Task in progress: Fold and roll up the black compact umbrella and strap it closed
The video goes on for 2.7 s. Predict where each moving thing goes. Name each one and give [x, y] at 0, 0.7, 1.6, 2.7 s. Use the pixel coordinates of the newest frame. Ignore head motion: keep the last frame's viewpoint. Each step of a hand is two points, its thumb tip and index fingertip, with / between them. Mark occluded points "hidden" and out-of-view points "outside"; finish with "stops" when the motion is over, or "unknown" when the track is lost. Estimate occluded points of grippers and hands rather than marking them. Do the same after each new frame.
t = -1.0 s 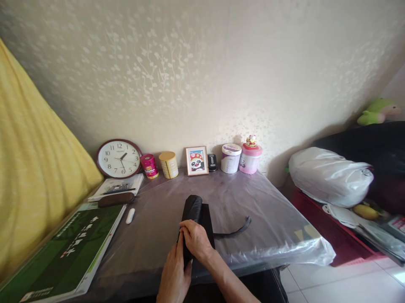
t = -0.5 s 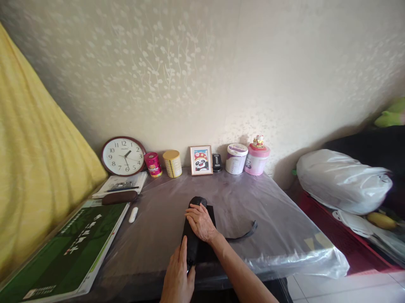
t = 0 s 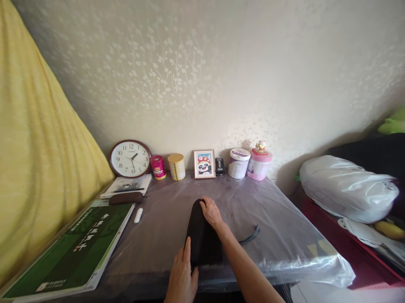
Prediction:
right hand: [202, 203]/[201, 198] [210, 216]/[206, 213] [212, 218]/[205, 215] [203, 213]/[206, 209]

